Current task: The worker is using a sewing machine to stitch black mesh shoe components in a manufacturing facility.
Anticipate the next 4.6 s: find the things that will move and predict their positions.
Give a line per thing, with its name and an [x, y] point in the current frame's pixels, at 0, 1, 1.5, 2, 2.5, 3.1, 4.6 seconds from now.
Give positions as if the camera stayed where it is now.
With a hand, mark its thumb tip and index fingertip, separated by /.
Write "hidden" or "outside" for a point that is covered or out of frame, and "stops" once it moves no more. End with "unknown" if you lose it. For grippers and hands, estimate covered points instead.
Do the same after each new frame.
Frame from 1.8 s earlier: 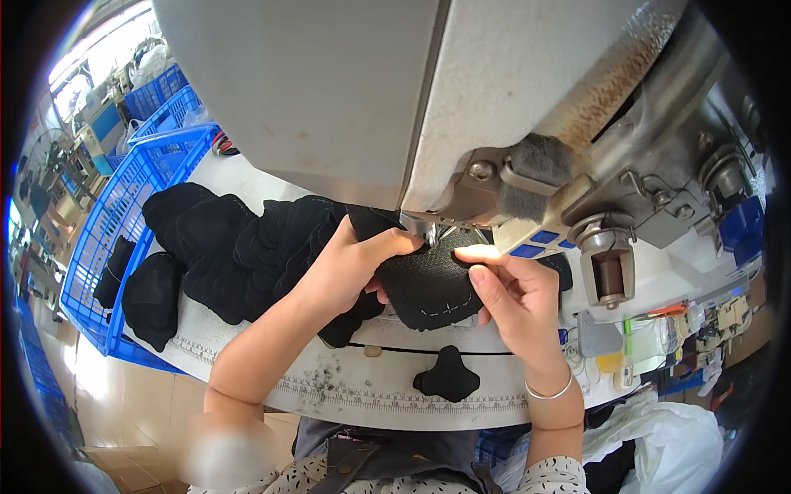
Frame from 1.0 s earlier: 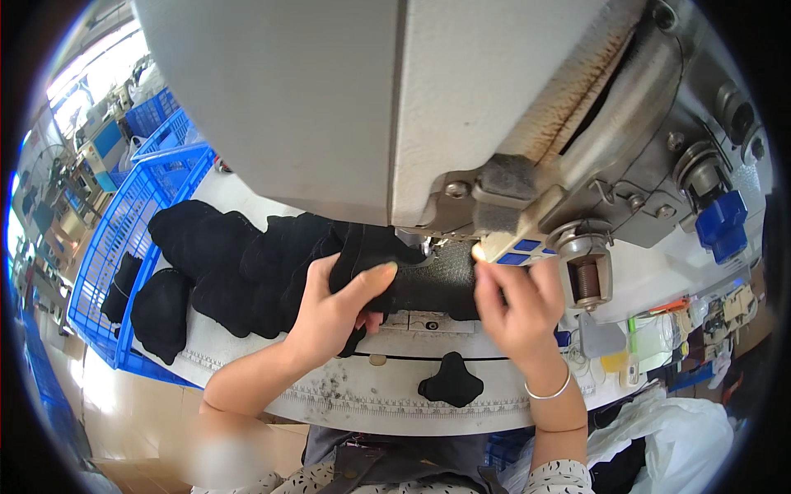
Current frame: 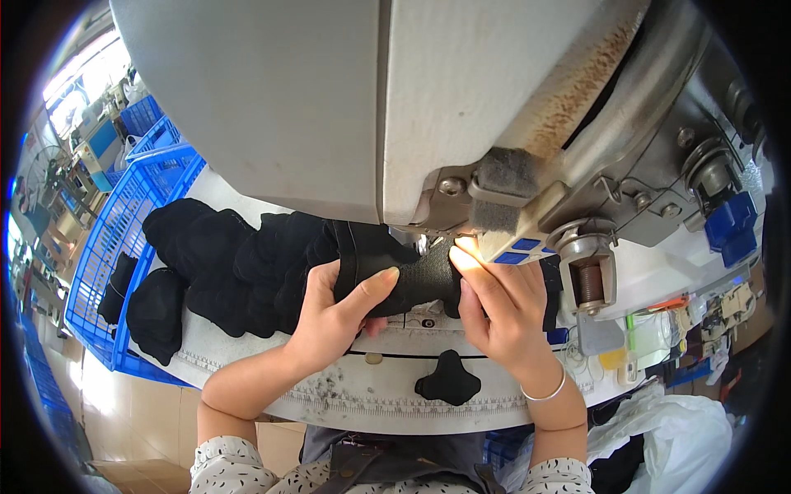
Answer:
black mesh shoe piece with stitched patch: [398, 263] [396, 273] [398, 275] [398, 273] [400, 276] [397, 272] [254, 206]
left hand: [389, 269]/[393, 291] [396, 288]/[394, 296] [407, 293]/[403, 307] [410, 289]/[404, 306] [413, 296]/[407, 308] [411, 290]/[405, 306] [239, 228]/[237, 238]
right hand: [475, 285]/[463, 262] [473, 296]/[459, 273] [474, 293]/[461, 271] [473, 289]/[459, 264] [476, 289]/[459, 266] [474, 288]/[459, 265] [466, 321]/[449, 301]

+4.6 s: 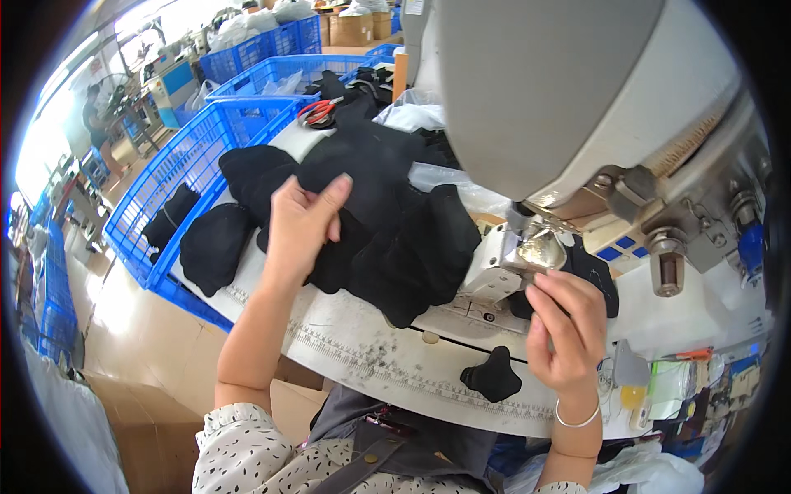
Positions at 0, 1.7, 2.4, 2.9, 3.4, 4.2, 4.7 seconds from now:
black mesh shoe piece with stitched patch: [361, 163] [454, 227] stops
left hand: [346, 178]/[336, 188] [469, 434]/[484, 412] [471, 434]/[488, 414] [472, 433]/[486, 412] [473, 429]/[484, 407] [441, 448]/[495, 414] [465, 443]/[498, 411]
right hand: [540, 313]/[535, 289] [440, 382]/[454, 376] [447, 373]/[461, 354] [442, 374]/[459, 354] [443, 371]/[461, 354] [443, 430]/[444, 423] [448, 432]/[452, 429]

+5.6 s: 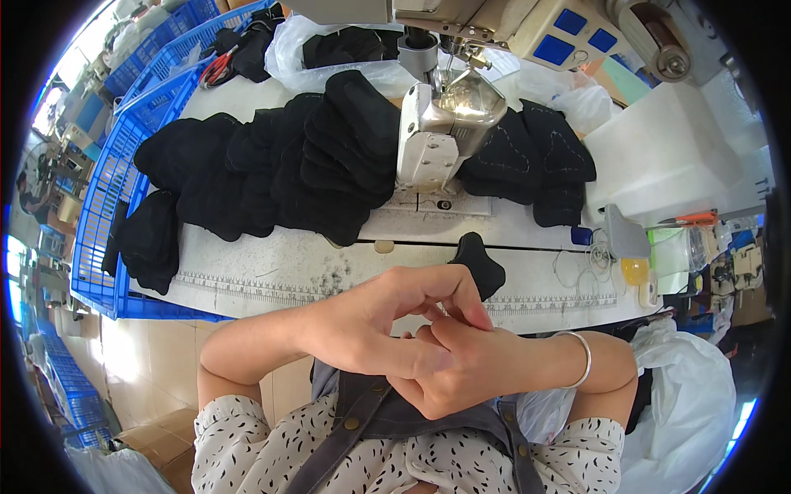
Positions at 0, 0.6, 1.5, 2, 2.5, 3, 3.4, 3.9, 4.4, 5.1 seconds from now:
black three-lobed patch: [473, 266] [473, 266] [473, 266] [473, 266] [473, 266] [473, 266] [458, 268] [414, 273] [430, 279] [431, 287]
stack of black three-lobed patches: [473, 269] [473, 269] [473, 269] [473, 269] [473, 269] [473, 269] [456, 271] [412, 275] [429, 281] [412, 308]
left hand: [435, 371]/[478, 330] [432, 367]/[466, 332] [446, 351]/[476, 313] [443, 346]/[473, 320] [441, 351]/[477, 322] [412, 304]/[420, 246] [438, 312]/[428, 254] [395, 307]/[377, 241] [442, 314]/[442, 246] [442, 283]/[443, 253]
right hand: [430, 353]/[433, 351] [423, 352]/[426, 350] [423, 346]/[420, 340] [414, 339]/[422, 336] [416, 339]/[423, 338] [470, 322]/[462, 306] [489, 284]/[491, 255] [458, 277]/[452, 260] [530, 152]/[542, 139] [529, 155]/[540, 128]

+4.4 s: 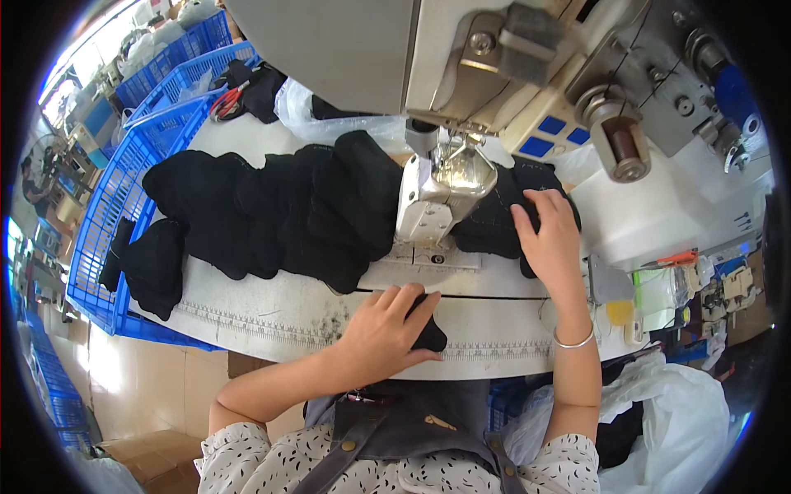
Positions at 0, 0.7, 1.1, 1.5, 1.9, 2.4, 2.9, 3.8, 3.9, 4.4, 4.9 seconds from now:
black mesh shoe piece with white markings: [544, 198] [537, 197] [521, 206] [518, 209] [532, 210] [433, 300] [415, 282] [406, 297] [406, 297] [396, 292] [401, 292]
black three-lobed patch: [423, 326] [418, 336] [421, 335] [420, 342] [424, 343] [428, 344] [419, 336] [417, 342] [418, 342] [407, 337] [408, 337]
left hand: [433, 358]/[435, 297] [434, 330]/[435, 303] [445, 321]/[441, 310] [437, 326]/[440, 315] [431, 325]/[426, 324] [433, 344]/[412, 334] [384, 299]/[376, 236] [419, 333]/[424, 327] [419, 330]/[424, 327] [399, 315]/[410, 311] [405, 310]/[417, 289]
right hand: [519, 209]/[530, 196] [519, 209]/[529, 183] [530, 204]/[538, 195] [532, 200]/[539, 193] [576, 219]/[586, 210] [477, 342]/[479, 330] [454, 342]/[465, 340] [445, 350]/[455, 345] [444, 350]/[455, 345] [450, 347]/[464, 340] [453, 336]/[447, 327]

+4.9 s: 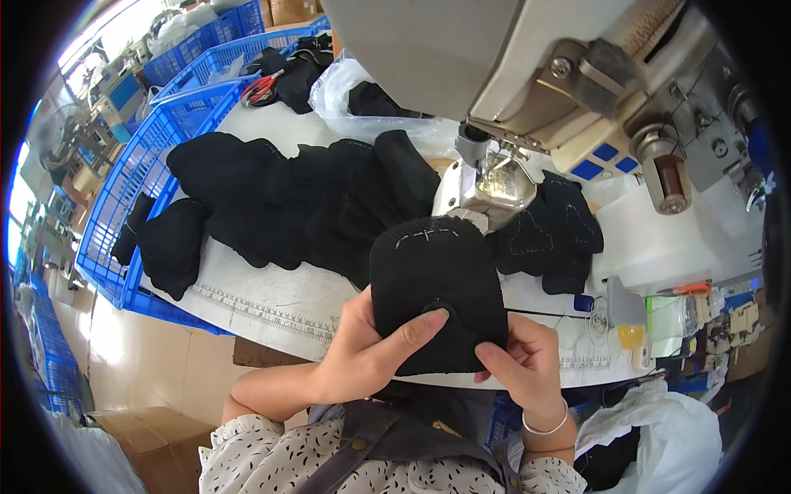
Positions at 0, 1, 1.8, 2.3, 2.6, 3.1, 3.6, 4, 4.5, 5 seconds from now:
black mesh shoe piece with white markings: [438, 296] [466, 211] [463, 207] [466, 199] [467, 201] [464, 200] [461, 192] [463, 195] [461, 187] [461, 181]
black three-lobed patch: [439, 342] [463, 209] [458, 207] [468, 203] [468, 204] [468, 204] [464, 200] [465, 193] [467, 180] [467, 172]
left hand: [437, 315]/[450, 295] [466, 175]/[465, 163] [456, 171]/[465, 171] [456, 200]/[448, 191] [459, 204]/[450, 198] [450, 197]/[443, 189] [448, 183]/[454, 175] [444, 164]/[442, 162] [472, 124]/[469, 122] [470, 118]/[467, 118]
right hand: [477, 345]/[471, 335] [506, 228]/[490, 236] [500, 226]/[487, 239] [501, 217]/[488, 239] [507, 222]/[499, 238] [503, 238]/[501, 209] [501, 234]/[501, 202] [496, 239]/[495, 209] [492, 232]/[499, 200] [501, 220]/[506, 188]

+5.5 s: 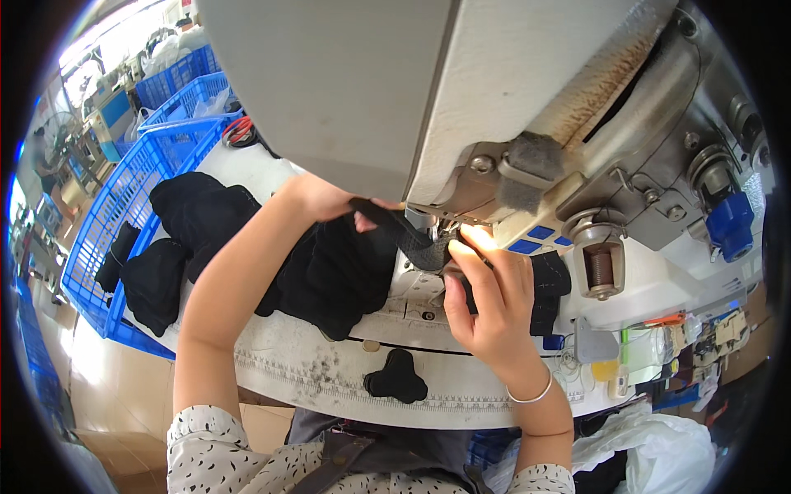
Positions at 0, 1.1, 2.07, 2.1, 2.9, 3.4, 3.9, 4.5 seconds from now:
black mesh shoe piece with white markings: [414, 240] [385, 240] [384, 265] [384, 265] [385, 256] [385, 233] [381, 231] [376, 230]
black three-lobed patch: [423, 232] [403, 241] [406, 263] [406, 263] [409, 258] [406, 236] [402, 230] [401, 231]
left hand: [409, 196]/[408, 193] [388, 241]/[394, 232] [413, 295]/[420, 290] [411, 296]/[419, 291] [414, 281]/[408, 301] [411, 240]/[394, 280] [410, 239]/[408, 263] [346, 157]/[363, 153]
right hand: [455, 280]/[457, 249] [461, 281]/[458, 251] [437, 320]/[435, 318] [436, 322]/[434, 321] [455, 303]/[448, 290] [457, 281]/[451, 265] [462, 279]/[460, 255] [460, 277]/[460, 248]

